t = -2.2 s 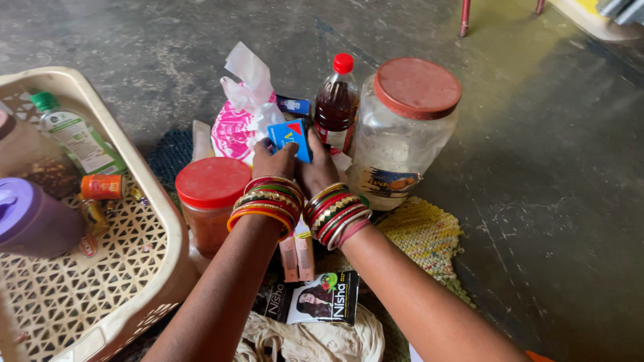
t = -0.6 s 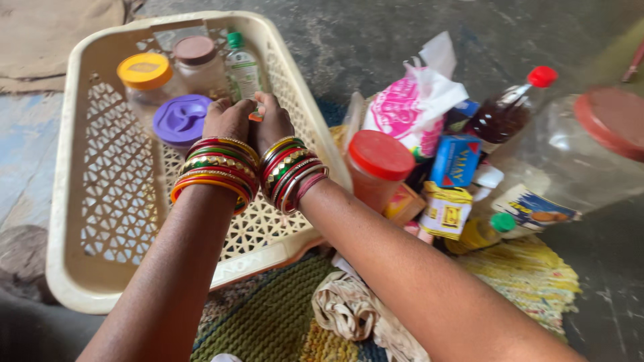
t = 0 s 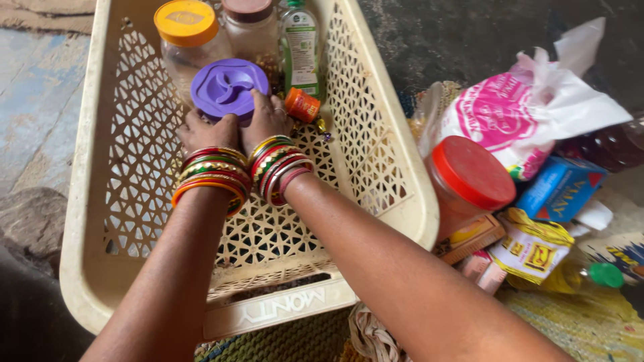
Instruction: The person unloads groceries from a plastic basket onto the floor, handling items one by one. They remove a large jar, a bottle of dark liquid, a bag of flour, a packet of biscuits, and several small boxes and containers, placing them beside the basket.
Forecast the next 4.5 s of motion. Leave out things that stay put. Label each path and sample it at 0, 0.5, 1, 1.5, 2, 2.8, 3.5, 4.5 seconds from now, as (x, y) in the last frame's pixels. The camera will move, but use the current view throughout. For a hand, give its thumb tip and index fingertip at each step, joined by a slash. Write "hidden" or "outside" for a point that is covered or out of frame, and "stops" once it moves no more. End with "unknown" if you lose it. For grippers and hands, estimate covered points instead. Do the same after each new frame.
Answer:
purple-lidded jar: (229, 94) (231, 98) (229, 104) (265, 56) (416, 36) outside outside (641, 292)
left hand: (234, 121)/(194, 111) (231, 108)/(183, 102) (225, 117)/(206, 98) (243, 67)/(226, 34) (409, 12)/outside outside outside (640, 298)/(598, 258)
right hand: (234, 118)/(255, 88) (239, 118)/(259, 77) (229, 118)/(249, 87) (271, 77)/(284, 47) (494, 42)/(484, 10) outside outside (621, 290)/outside

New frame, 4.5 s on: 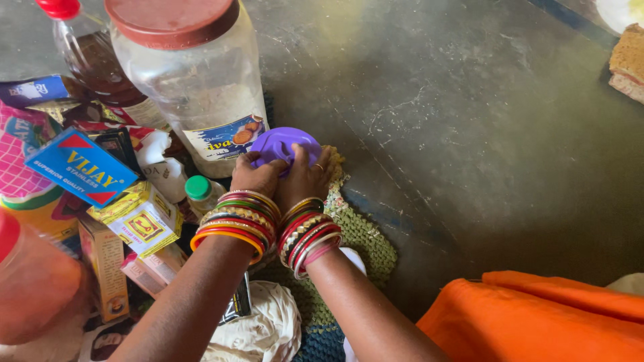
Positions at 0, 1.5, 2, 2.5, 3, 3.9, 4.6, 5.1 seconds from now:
purple-lidded jar: (286, 154) (272, 187) stops
left hand: (283, 162)/(255, 154) outside outside outside outside outside outside outside
right hand: (279, 164)/(298, 143) outside outside outside outside outside outside outside

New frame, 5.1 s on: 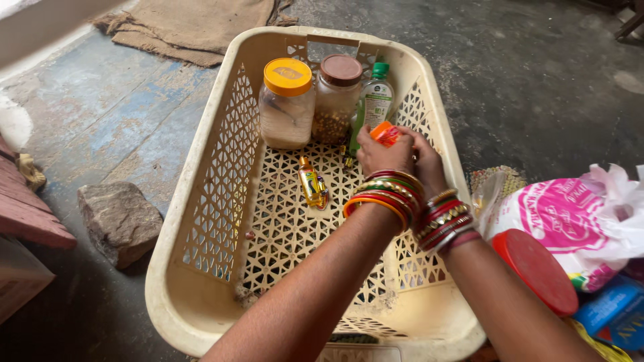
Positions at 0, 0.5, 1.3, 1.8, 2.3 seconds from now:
small orange container: (384, 134) (501, 164) (636, 265) hidden hidden
left hand: (407, 139)/(361, 127) (534, 174)/(468, 149) outside/(626, 263) outside (613, 211)/(555, 178)
right hand: (410, 136)/(396, 129) (531, 170)/(504, 155) outside/(636, 253) outside (610, 205)/(611, 182)

